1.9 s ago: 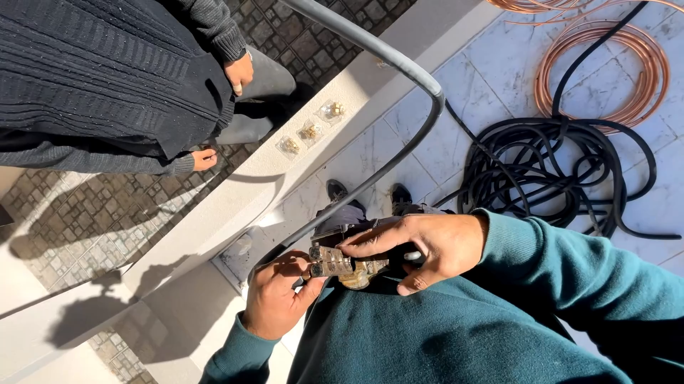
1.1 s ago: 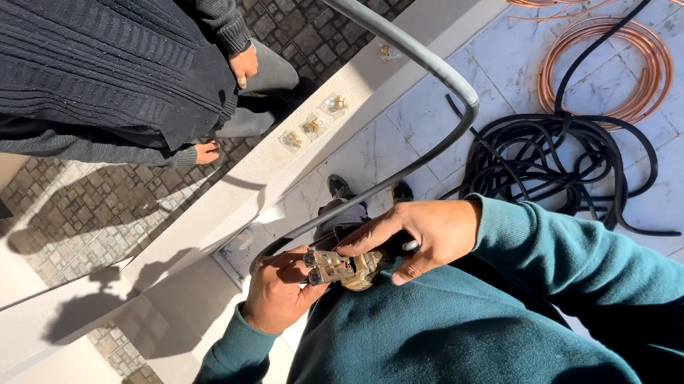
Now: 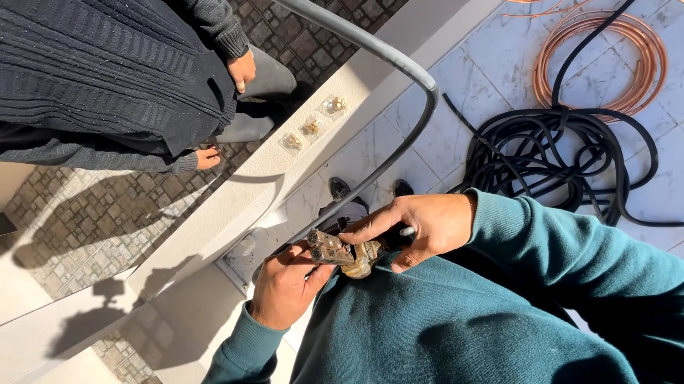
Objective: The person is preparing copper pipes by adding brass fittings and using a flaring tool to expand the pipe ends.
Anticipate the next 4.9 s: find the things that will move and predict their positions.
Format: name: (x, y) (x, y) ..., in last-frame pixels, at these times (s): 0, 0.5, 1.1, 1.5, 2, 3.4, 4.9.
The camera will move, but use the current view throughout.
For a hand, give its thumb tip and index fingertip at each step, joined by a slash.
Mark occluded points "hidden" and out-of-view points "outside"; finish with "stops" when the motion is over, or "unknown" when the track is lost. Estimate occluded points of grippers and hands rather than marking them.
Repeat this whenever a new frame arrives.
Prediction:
metal flaring tool: (358, 256) (359, 255) (362, 256) (363, 262) (365, 252) (375, 243) (374, 238)
copper pipe with dark foam insulation and brass nut: (401, 149) (406, 151) (412, 152) (408, 147) (400, 152) (408, 155) (394, 163)
left hand: (333, 264)/(332, 251) (332, 263)/(331, 250) (342, 265)/(324, 245) (346, 271)/(330, 250) (346, 260)/(332, 240) (298, 269)/(280, 255) (353, 254)/(344, 237)
right hand: (396, 276)/(344, 242) (396, 276)/(345, 243) (396, 274)/(346, 243) (398, 280)/(347, 250) (391, 262)/(370, 233) (407, 249)/(408, 242) (406, 244)/(407, 238)

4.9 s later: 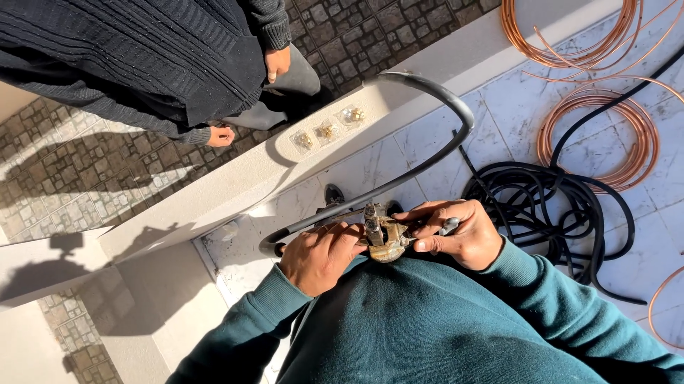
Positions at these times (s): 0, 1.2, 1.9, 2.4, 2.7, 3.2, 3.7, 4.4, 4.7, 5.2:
metal flaring tool: (387, 237) (386, 239) (396, 255) (393, 254) (401, 253) (408, 254) (409, 250) (401, 258) (407, 258) (407, 259)
copper pipe with dark foam insulation and brass nut: (422, 167) (440, 162) (415, 138) (411, 140) (412, 154) (419, 155) (424, 160) (426, 167) (447, 157) (426, 155)
left hand: (362, 248)/(358, 230) (383, 247)/(369, 222) (391, 276)/(375, 236) (395, 303)/(374, 240) (394, 289)/(375, 241) (392, 293)/(375, 244) (392, 288)/(374, 240) (385, 290)/(374, 241) stops
right hand: (418, 248)/(420, 243) (414, 256)/(414, 249) (425, 270)/(430, 267) (426, 269)/(431, 267) (440, 272)/(420, 219) (466, 235)/(455, 186) (453, 248)/(438, 213) (382, 218)/(369, 220) (373, 201)/(349, 212) (351, 231)/(333, 226)

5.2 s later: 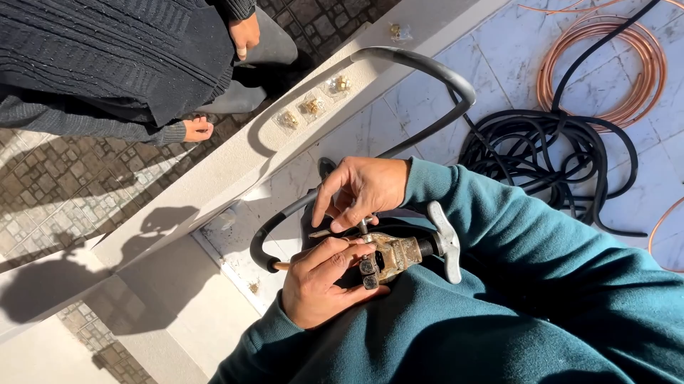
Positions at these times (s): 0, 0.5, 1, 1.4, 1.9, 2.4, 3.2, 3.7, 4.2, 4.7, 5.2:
metal flaring tool: (400, 254) (403, 254) (402, 255) (399, 252) (395, 249) (395, 252) (408, 282) (405, 295) (373, 278) (341, 277) (341, 272)
copper pipe with dark foam insulation and brass nut: (408, 143) (400, 149) (414, 145) (411, 142) (418, 135) (404, 144) (376, 155) (377, 191) (425, 179) (334, 203) (321, 177)
left hand: (381, 288)/(367, 244) (383, 288)/(371, 245) (380, 283)/(372, 246) (380, 279)/(368, 246) (374, 276)/(364, 243) (376, 274)/(364, 243) (372, 311)/(369, 268) (376, 318)/(373, 273) (345, 284)/(362, 221) (294, 283)/(347, 229) (298, 303)/(318, 217)
right hand: (338, 231)/(320, 227) (401, 220)/(388, 215) (337, 226)/(321, 219) (325, 235)/(309, 233) (394, 224)/(381, 217) (308, 250)/(306, 250) (366, 253)/(332, 225) (383, 263)/(349, 237) (379, 231)/(362, 216) (365, 215)/(354, 200) (332, 225)/(336, 209)

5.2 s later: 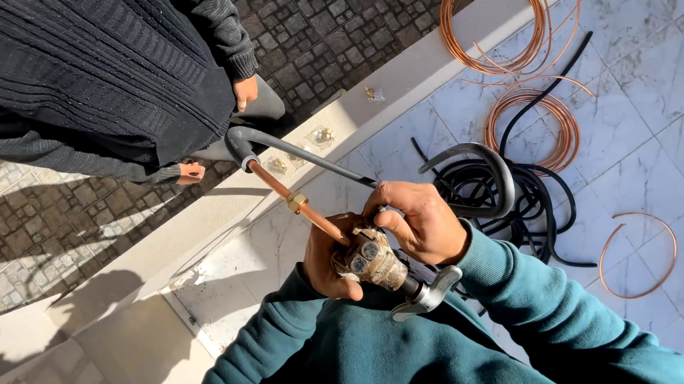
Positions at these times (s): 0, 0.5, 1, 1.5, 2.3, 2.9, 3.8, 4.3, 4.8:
metal flaring tool: (385, 268) (402, 254) (380, 255) (368, 257) (360, 254) (357, 255) (357, 263) (358, 271) (357, 274)
copper pipe with dark foam insulation and brass nut: (358, 178) (387, 170) (373, 148) (357, 142) (353, 153) (339, 166) (339, 166) (338, 165) (345, 177)
left hand: (348, 301)/(352, 220) (393, 309)/(387, 240) (369, 298)/(357, 232) (365, 306)/(353, 241) (357, 302)/(339, 235) (355, 301)/(336, 240) (346, 307)/(325, 237) (347, 317)/(328, 241) (348, 317)/(332, 250)
right hand: (378, 218)/(370, 211) (428, 288)/(448, 256) (417, 234)/(419, 211) (412, 233)/(414, 260) (405, 227)/(407, 250) (413, 220)/(409, 231) (438, 280)/(412, 239) (408, 261)/(400, 248) (431, 330)/(402, 245)

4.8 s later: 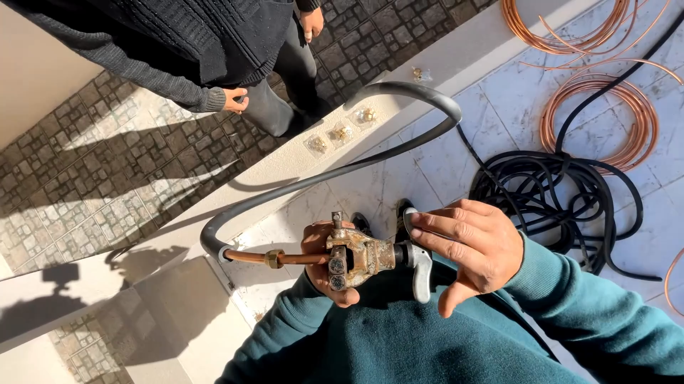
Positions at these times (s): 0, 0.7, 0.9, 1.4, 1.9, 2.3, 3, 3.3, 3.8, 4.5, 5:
metal flaring tool: (371, 256) (348, 261) (349, 269) (345, 259) (362, 248) (366, 236) (359, 247) (347, 247) (348, 242) (348, 257) (349, 246)
copper pipe with dark foam insulation and brass nut: (369, 161) (320, 209) (318, 210) (329, 209) (335, 179) (356, 192) (342, 198) (354, 197) (351, 199) (361, 183) (343, 187)
left hand: (359, 298)/(350, 233) (301, 260)/(319, 226) (302, 274)/(339, 243) (307, 268)/(337, 239) (343, 269)/(350, 231) (335, 258)/(349, 227) (328, 254)/(342, 222) (313, 267)/(331, 226) (323, 255)/(335, 220) (307, 279)/(311, 226) (324, 265)/(338, 234)
right hand: (440, 315)/(418, 228) (331, 219)/(340, 220) (330, 225)/(343, 223) (350, 221)/(343, 210) (383, 260)/(383, 226) (404, 207)/(422, 238) (393, 274)/(400, 198) (389, 305)/(391, 230) (388, 296)/(380, 207) (393, 291)/(386, 231) (393, 219)/(382, 199)

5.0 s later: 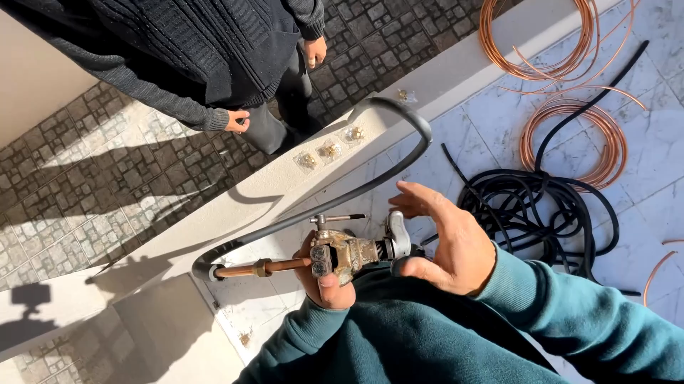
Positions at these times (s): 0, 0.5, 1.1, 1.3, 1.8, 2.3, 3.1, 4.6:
metal flaring tool: (358, 253) (329, 219) (334, 233) (348, 236) (349, 246) (358, 232) (320, 205) (364, 252)
copper pipe with dark foam insulation and brass nut: (351, 195) (363, 241) (270, 281) (277, 260) (280, 280) (286, 264) (365, 257) (358, 223)
left hand: (333, 272)/(344, 243) (287, 233)/(298, 197) (299, 234)/(313, 214) (313, 235)/(326, 217) (312, 245)/(325, 225) (333, 234)/(340, 223) (286, 215)/(303, 199) (332, 248)/(338, 237)
right hand: (405, 222)/(390, 206) (369, 261)/(382, 208) (382, 274)/(374, 219) (393, 199)/(399, 221) (400, 270)/(397, 219) (396, 267)/(418, 196) (364, 195)/(373, 194) (416, 298)/(403, 202)

